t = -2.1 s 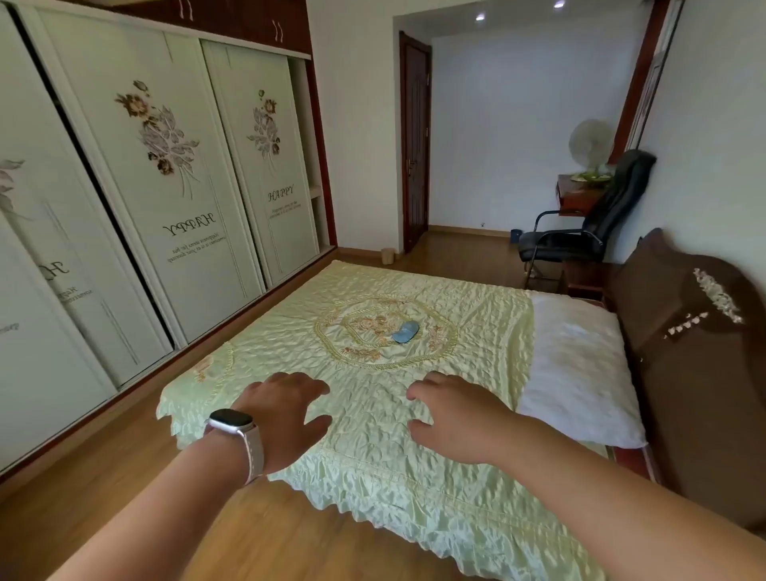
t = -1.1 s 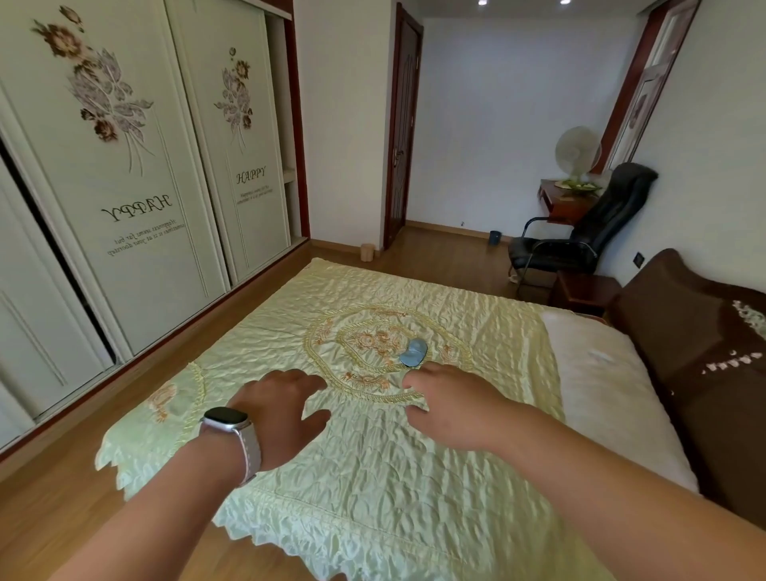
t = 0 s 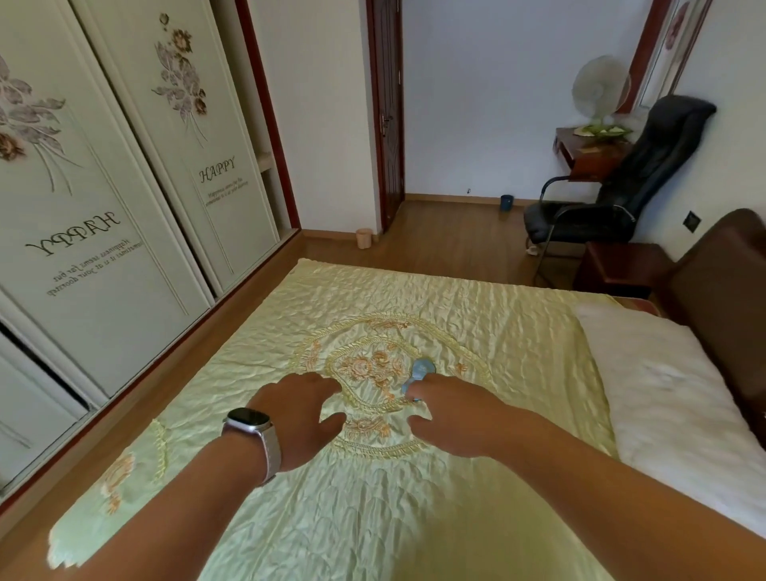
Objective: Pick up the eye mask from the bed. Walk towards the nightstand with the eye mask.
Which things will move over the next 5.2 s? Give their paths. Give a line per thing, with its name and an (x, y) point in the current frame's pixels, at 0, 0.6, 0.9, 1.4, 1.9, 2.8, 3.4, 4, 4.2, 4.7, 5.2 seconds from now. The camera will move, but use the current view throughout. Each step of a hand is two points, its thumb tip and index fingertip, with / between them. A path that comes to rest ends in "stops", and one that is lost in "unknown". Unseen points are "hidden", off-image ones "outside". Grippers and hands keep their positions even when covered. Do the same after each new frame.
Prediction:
blue and black eye mask: (420, 374) (420, 374) (420, 374) (420, 374) (420, 374) (424, 376) (427, 378) (423, 392) (420, 391) (419, 386) (425, 361)
left hand: (347, 407)/(343, 378) (328, 348)/(335, 335) (343, 345)/(350, 337) (390, 362)/(392, 355) (411, 394)/(411, 385) (415, 392)/(421, 383) (418, 373)/(425, 370) (414, 392)/(416, 389) (416, 396)/(423, 391) (419, 388)/(426, 391) (423, 360)/(430, 357)
right hand: (407, 411)/(405, 387) (376, 353)/(382, 341) (384, 347)/(391, 338) (414, 362)/(418, 358) (429, 393)/(430, 389) (434, 419)/(434, 411) (436, 397)/(442, 393) (432, 393)/(431, 394) (423, 388)/(424, 392) (417, 391)/(413, 397) (441, 358)/(432, 357)

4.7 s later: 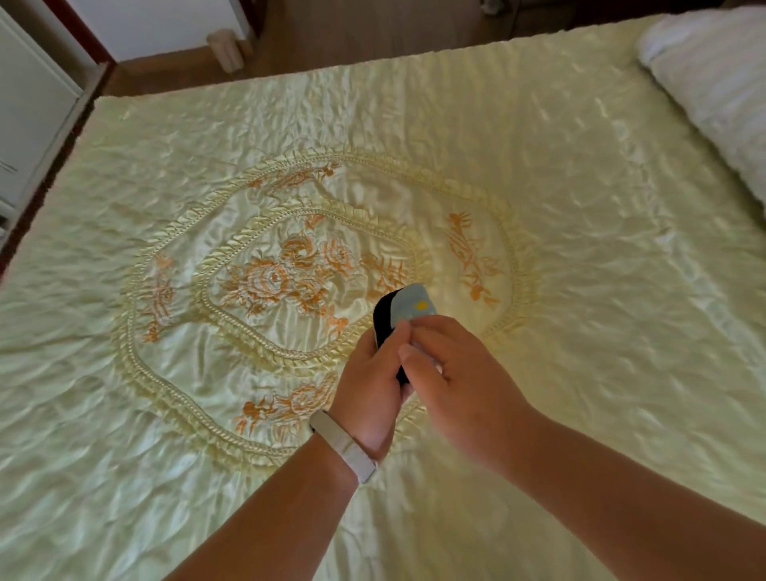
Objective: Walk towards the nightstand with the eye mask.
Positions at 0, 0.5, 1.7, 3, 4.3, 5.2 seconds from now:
left hand: (405, 326)/(424, 322) (477, 323)/(516, 272) unknown

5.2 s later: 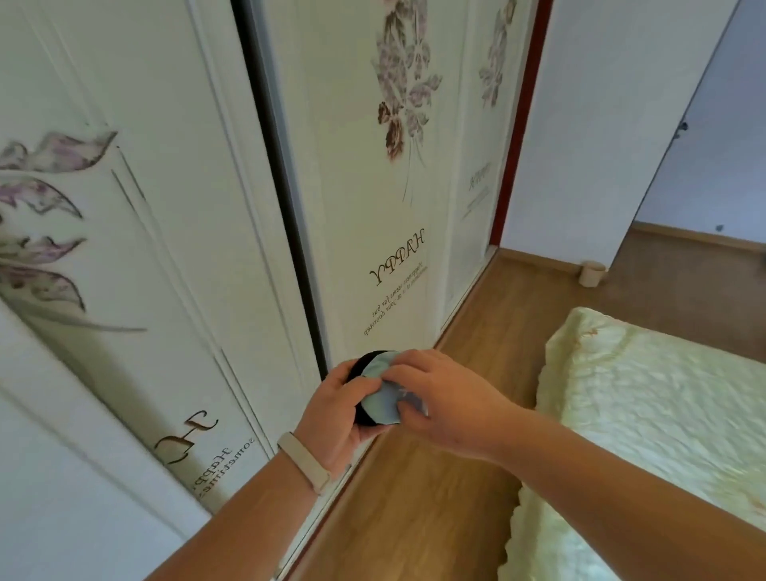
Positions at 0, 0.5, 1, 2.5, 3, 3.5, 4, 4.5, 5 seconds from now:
blue and black eye mask: (383, 387) (405, 291) (484, 262) (552, 165) (563, 154) (591, 143) (599, 135) (631, 136) (703, 137)
left hand: (379, 381)/(383, 363) (403, 286)/(409, 275) (484, 259)/(491, 251) (551, 163)/(556, 159) (563, 152)/(565, 150) (592, 142)/(596, 137) (600, 133)/(605, 131) (633, 133)/(640, 132) (706, 134)/(714, 134)
right hand: (396, 402)/(377, 372) (410, 301)/(404, 284) (487, 270)/(483, 257) (556, 168)/(553, 160) (567, 157)/(565, 150) (594, 148)/(592, 141) (600, 138)/(602, 133) (631, 138)/(635, 133) (701, 139)/(708, 133)

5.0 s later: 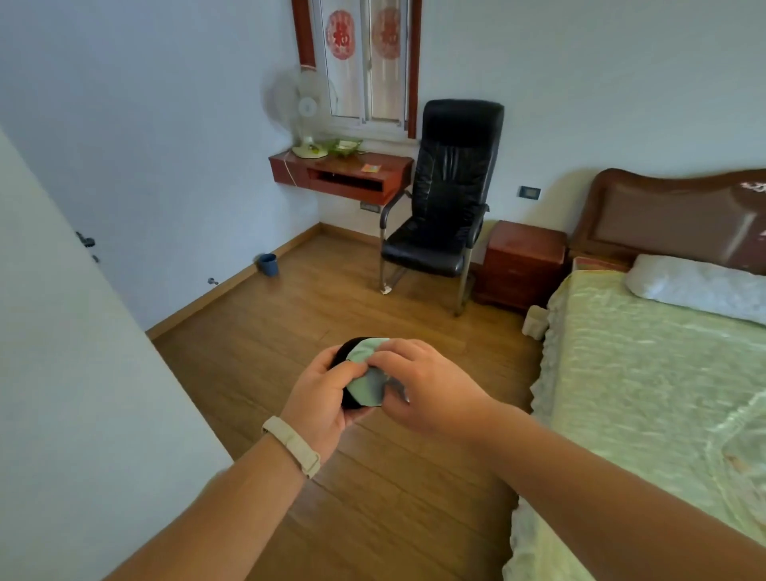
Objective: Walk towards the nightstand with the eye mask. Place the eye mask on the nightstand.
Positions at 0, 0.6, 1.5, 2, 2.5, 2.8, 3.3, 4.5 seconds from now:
blue and black eye mask: (365, 373) (456, 291) (475, 209) (536, 183) (533, 165) (527, 161) (533, 151) (548, 155)
left hand: (363, 363)/(367, 345) (456, 283)/(460, 275) (476, 205)/(480, 202) (536, 180)/(539, 177) (533, 162)/(536, 159) (527, 158)/(529, 157) (532, 149)/(534, 148) (548, 155)/(549, 153)
right hand: (382, 389)/(364, 358) (463, 304)/(454, 283) (477, 211)/(475, 202) (541, 187)/(537, 179) (538, 169)/(535, 160) (530, 162)/(527, 156) (535, 152)/(533, 147) (552, 154)/(549, 152)

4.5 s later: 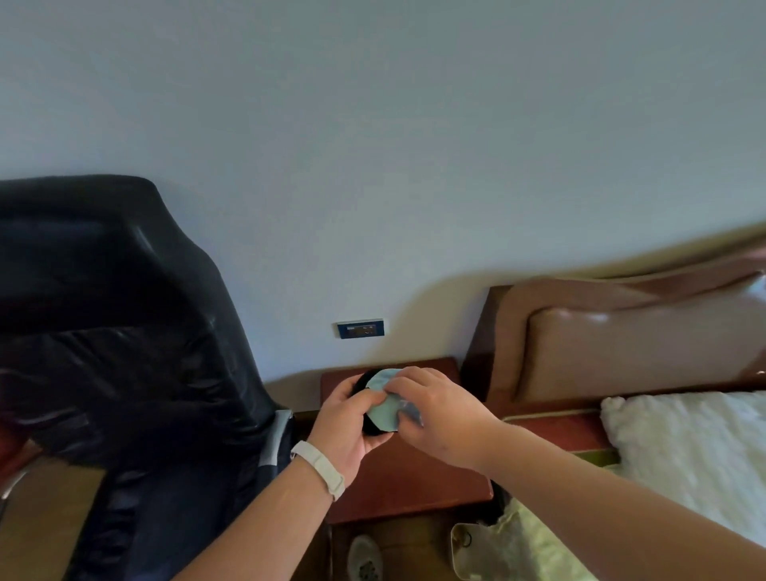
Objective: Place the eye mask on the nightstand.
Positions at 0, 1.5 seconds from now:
blue and black eye mask: (385, 400) (368, 383)
left hand: (382, 395)/(383, 377) (371, 383)/(369, 376)
right hand: (399, 412)/(385, 384) (375, 388)/(369, 379)

